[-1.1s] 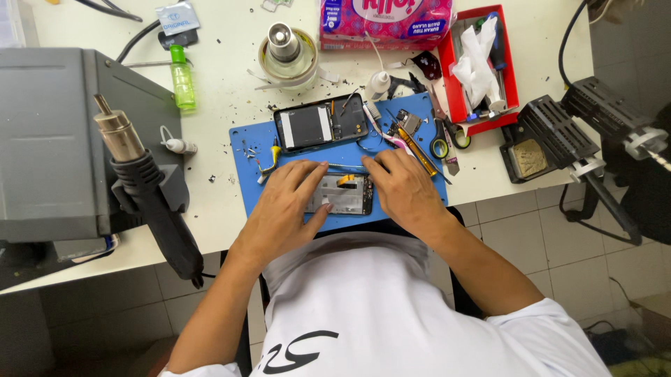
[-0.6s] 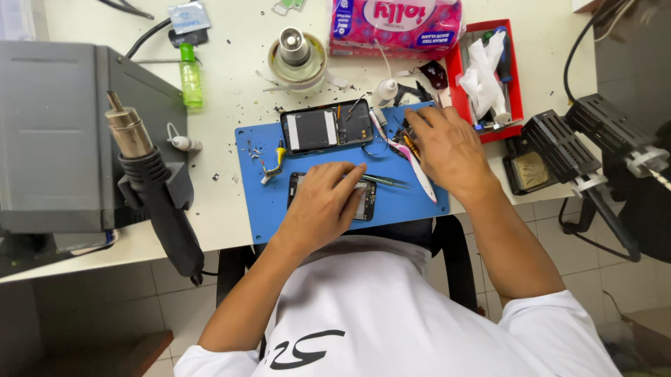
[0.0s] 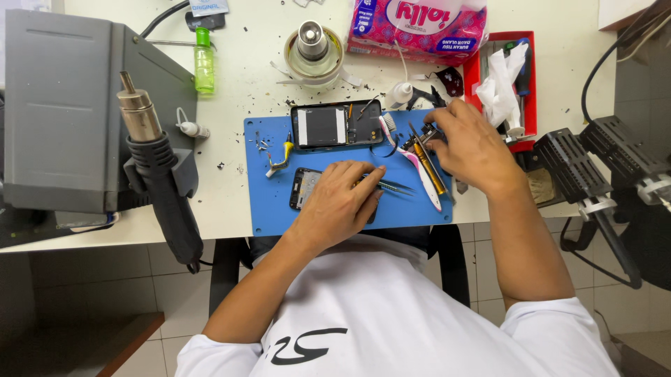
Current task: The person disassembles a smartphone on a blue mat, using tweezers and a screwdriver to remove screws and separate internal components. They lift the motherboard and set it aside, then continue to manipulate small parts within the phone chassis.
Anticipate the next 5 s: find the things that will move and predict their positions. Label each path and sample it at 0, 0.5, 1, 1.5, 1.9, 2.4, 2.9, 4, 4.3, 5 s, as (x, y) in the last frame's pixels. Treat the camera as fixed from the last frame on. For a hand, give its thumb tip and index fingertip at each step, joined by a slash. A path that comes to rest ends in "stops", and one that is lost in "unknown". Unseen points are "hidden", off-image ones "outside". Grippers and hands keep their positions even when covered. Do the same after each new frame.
smartphone motherboard: (433, 133) (449, 122) (437, 120) (438, 122) (441, 117) (457, 108) (446, 116) (346, 137) (341, 140) (327, 140)
left hand: (379, 192)/(387, 171) (354, 182)/(358, 159) (325, 167)/(327, 143) (427, 143)/(420, 107) (433, 129)/(427, 121) (419, 123)/(418, 123) (406, 139)/(411, 121) (322, 142)/(327, 121) (315, 139)/(317, 120) (299, 133)/(306, 114)
right hand: (432, 145)/(427, 117) (447, 128)/(443, 114) (435, 118)/(428, 107) (437, 119)/(431, 106) (449, 119)/(439, 108) (477, 100)/(472, 87) (469, 108)/(478, 86) (364, 148)/(361, 152) (356, 151)/(349, 156) (344, 157)/(339, 159)

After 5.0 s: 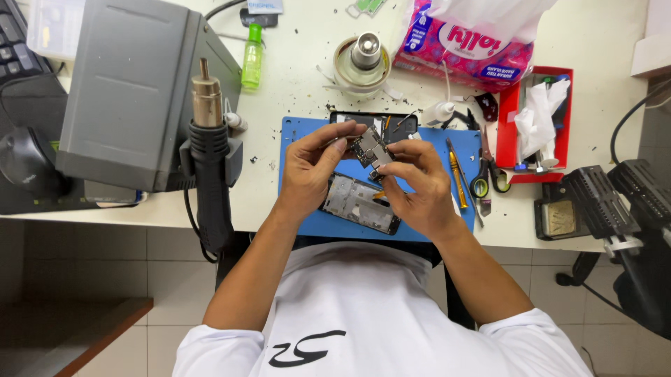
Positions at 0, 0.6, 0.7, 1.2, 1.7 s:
smartphone motherboard: (372, 150) (348, 168) (346, 170) (332, 172) (350, 170)
left hand: (346, 139)/(355, 122) (337, 158)/(335, 125) (334, 159)/(332, 126) (315, 163)/(311, 128) (308, 178)/(313, 168)
right hand: (384, 168)/(380, 169) (350, 187)/(353, 168) (345, 190)/(353, 159) (338, 193)/(336, 158) (350, 196)/(357, 156)

